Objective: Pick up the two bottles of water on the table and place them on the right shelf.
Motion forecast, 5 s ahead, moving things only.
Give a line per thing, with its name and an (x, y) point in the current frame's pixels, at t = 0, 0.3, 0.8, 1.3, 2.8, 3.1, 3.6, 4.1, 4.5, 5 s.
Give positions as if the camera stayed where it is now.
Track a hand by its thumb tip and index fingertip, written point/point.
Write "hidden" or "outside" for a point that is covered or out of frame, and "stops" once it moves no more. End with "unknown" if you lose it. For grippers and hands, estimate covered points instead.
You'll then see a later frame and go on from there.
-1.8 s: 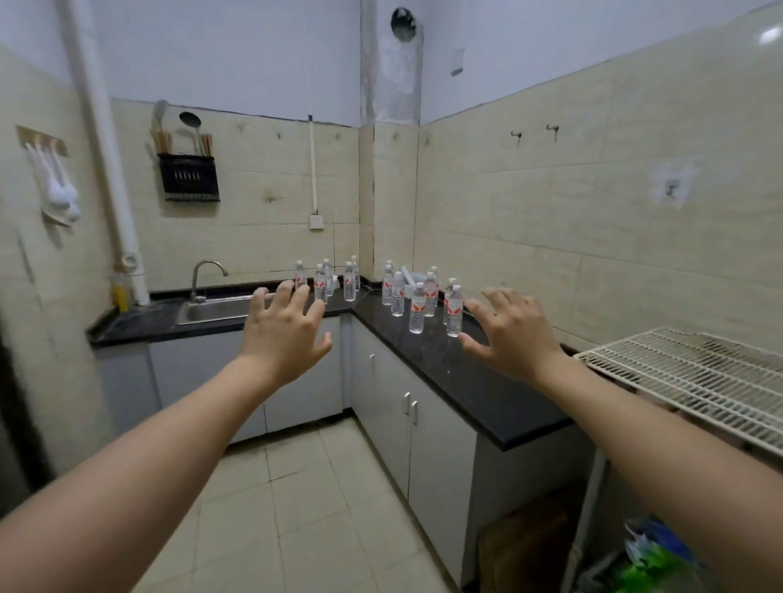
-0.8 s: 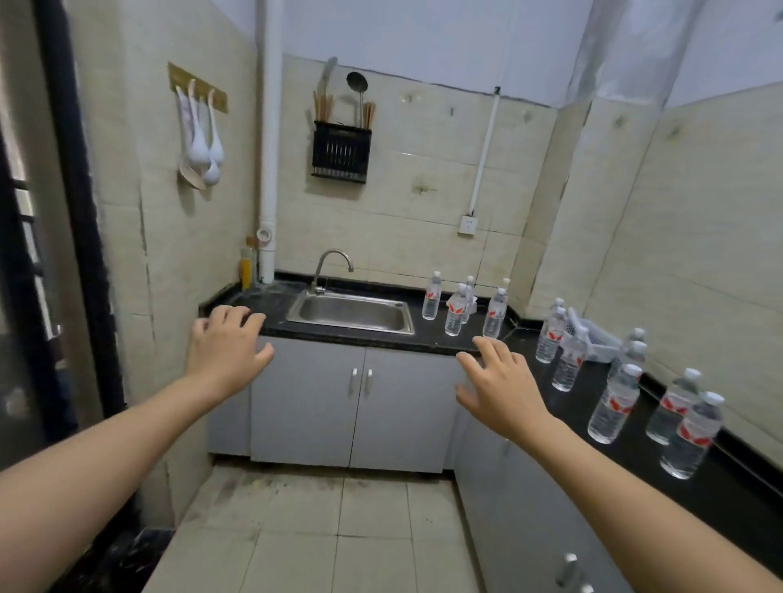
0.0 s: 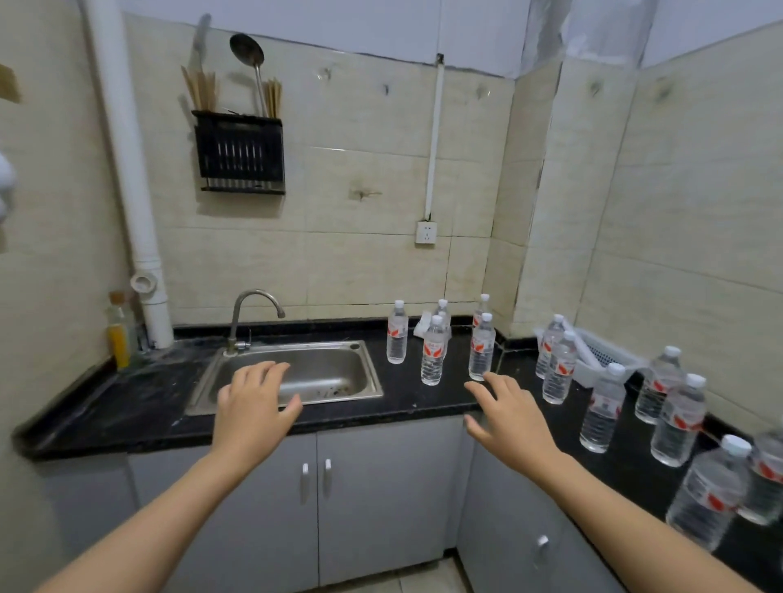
clear water bottle with red label: (396, 333) (396, 333) (396, 333) (396, 333) (384, 332) (375, 331) (448, 364) outside hidden hidden
clear water bottle with red label: (433, 351) (433, 351) (433, 351) (433, 351) (435, 348) (425, 359) (525, 434) hidden hidden hidden
left hand: (295, 390)/(282, 359) (330, 382)/(319, 362) (366, 358)/(359, 347) (382, 347)/(373, 332) (394, 339)/(388, 332) (386, 339)/(388, 330) (453, 381)/(468, 366) outside unknown
right hand: (467, 417)/(468, 381) (445, 397)/(447, 371) (425, 374)/(434, 360) (415, 359)/(435, 354) (424, 350)/(440, 340) (415, 356)/(437, 352) (515, 425)/(558, 423) unknown

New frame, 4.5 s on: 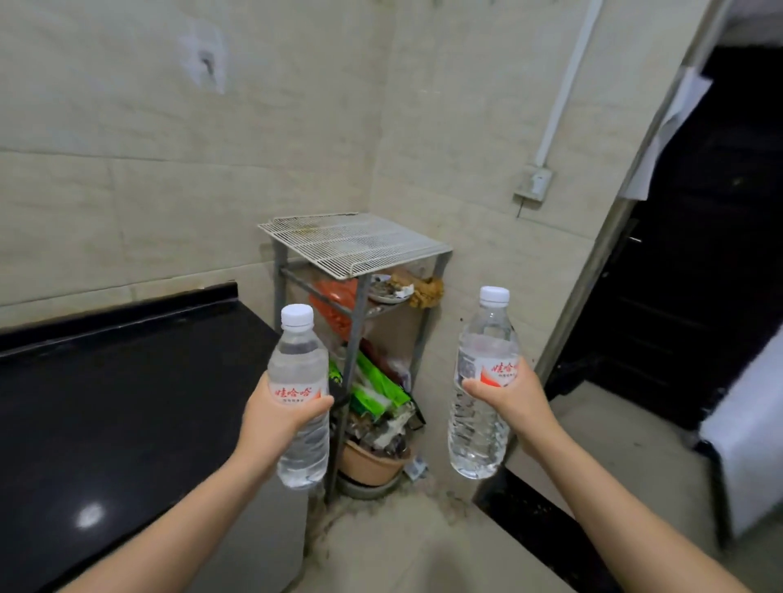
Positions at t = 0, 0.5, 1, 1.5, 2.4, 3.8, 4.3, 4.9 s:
clear water bottle with red label: (300, 397) (376, 288) (390, 201) (366, 184) (353, 183) (369, 182) hidden hidden
clear water bottle with red label: (483, 384) (471, 281) (455, 230) (406, 195) (375, 186) (386, 181) hidden hidden
left hand: (330, 400)/(308, 369) (396, 291)/(384, 272) (404, 209)/(397, 195) (372, 188)/(360, 183) (364, 185)/(347, 180) (308, 195)/(293, 191) (291, 292)/(264, 295) (434, 528)/outside
right hand: (457, 385)/(479, 352) (458, 285)/(467, 265) (443, 231)/(453, 219) (397, 197)/(407, 191) (367, 192)/(369, 181) (341, 203)/(338, 188) (294, 263)/(271, 247) (322, 416)/(275, 417)

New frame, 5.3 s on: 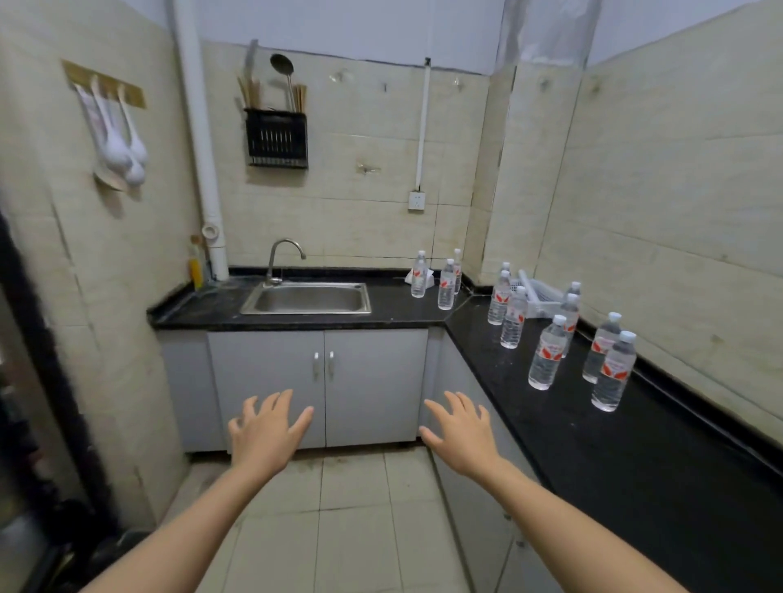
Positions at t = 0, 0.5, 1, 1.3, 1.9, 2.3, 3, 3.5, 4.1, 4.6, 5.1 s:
clear water bottle with red label: (418, 275) (418, 275) (418, 275) (418, 275) (418, 275) (418, 275) (418, 275) (419, 276) (424, 286) (453, 303) (469, 372)
clear water bottle with red label: (447, 285) (447, 285) (447, 285) (447, 285) (447, 285) (447, 285) (447, 285) (448, 285) (446, 293) (452, 321) (441, 398)
left hand: (308, 404)/(288, 386) (334, 351)/(322, 333) (335, 304)/(325, 293) (344, 293)/(335, 285) (375, 277)/(373, 272) (390, 282)/(388, 278) (415, 282)/(403, 272) (425, 280)/(414, 268) (428, 287)/(426, 282) (448, 307)/(458, 298) (457, 376)/(477, 365)
right hand: (420, 425)/(426, 396) (412, 354)/(420, 338) (390, 310)/(396, 301) (390, 302)/(396, 295) (403, 284)/(413, 282) (419, 288)/(430, 287) (438, 284)/(458, 283) (439, 286)/(456, 280) (437, 293)/(454, 286) (444, 321)/(464, 314) (434, 392)/(460, 392)

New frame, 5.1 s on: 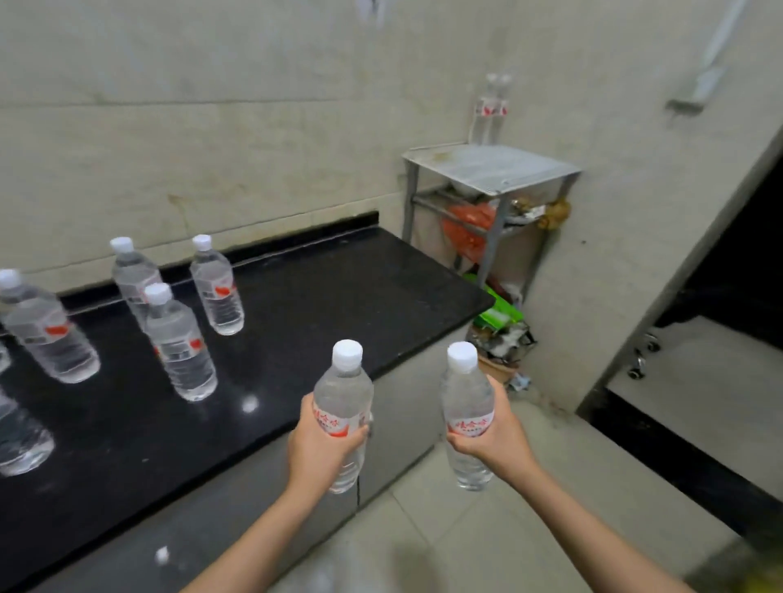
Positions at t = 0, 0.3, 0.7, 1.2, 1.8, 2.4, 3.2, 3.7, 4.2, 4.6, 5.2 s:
clear water bottle with red label: (343, 416) (445, 344) (527, 261) (581, 231) (571, 120) (506, 109) (500, 106) (514, 104) (518, 106) (508, 110) (512, 111)
clear water bottle with red label: (467, 416) (569, 356) (625, 280) (649, 253) (622, 146) (548, 125) (518, 113) (520, 114) (522, 112) (521, 114) (528, 111)
left hand: (368, 429)/(333, 400) (464, 355)/(437, 332) (541, 274)/(523, 255) (591, 246)/(579, 229) (580, 132)/(555, 119) (510, 117)/(488, 110) (499, 115)/(482, 109) (517, 109)/(494, 108) (519, 125)/(504, 107) (506, 132)/(486, 122) (484, 143)/(464, 129)
right hand: (444, 441)/(465, 380) (547, 371)/(573, 326) (606, 286)/(626, 265) (632, 255)/(651, 245) (606, 159)/(625, 134) (540, 123)/(546, 115) (513, 118)/(513, 100) (510, 122)/(517, 103) (510, 124)/(514, 103) (512, 123)/(517, 109) (497, 147)/(497, 129)

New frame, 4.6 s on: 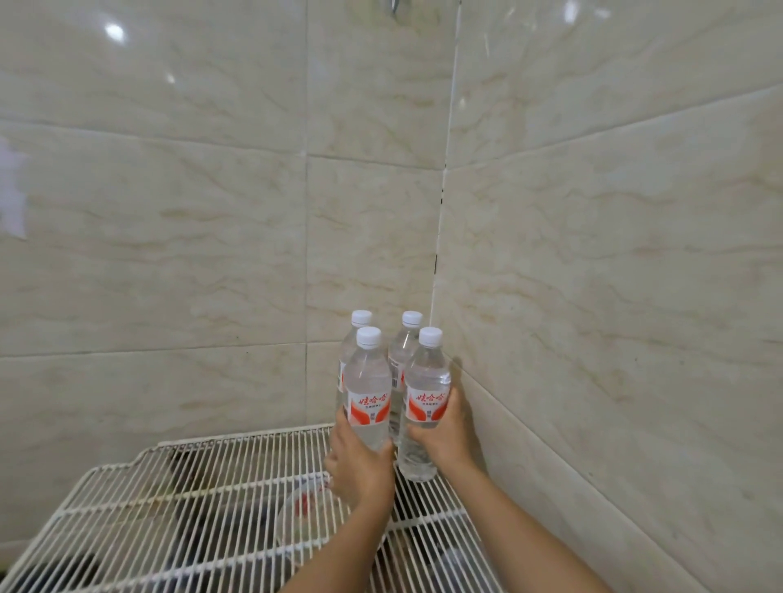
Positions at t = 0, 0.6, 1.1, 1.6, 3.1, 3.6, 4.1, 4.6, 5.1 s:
left hand: (393, 436)/(339, 406) (258, 489)/(187, 452) unknown
right hand: (400, 422)/(436, 381) (292, 510)/(304, 454) outside unknown

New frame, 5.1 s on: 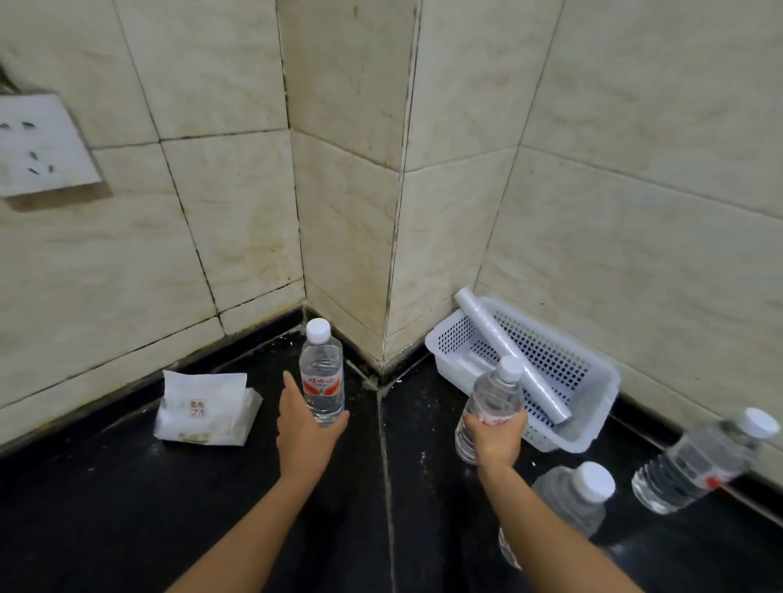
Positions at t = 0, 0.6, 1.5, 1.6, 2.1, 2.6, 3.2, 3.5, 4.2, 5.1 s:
clear water bottle with red label: (322, 374) (323, 373) outside outside hidden hidden hidden hidden hidden hidden
clear water bottle with red label: (491, 411) (432, 416) outside outside hidden hidden hidden hidden hidden hidden
left hand: (350, 413)/(285, 371) (347, 389)/(302, 354) outside/(422, 566) outside unknown
right hand: (464, 416)/(506, 407) (417, 438)/(439, 413) outside outside unknown

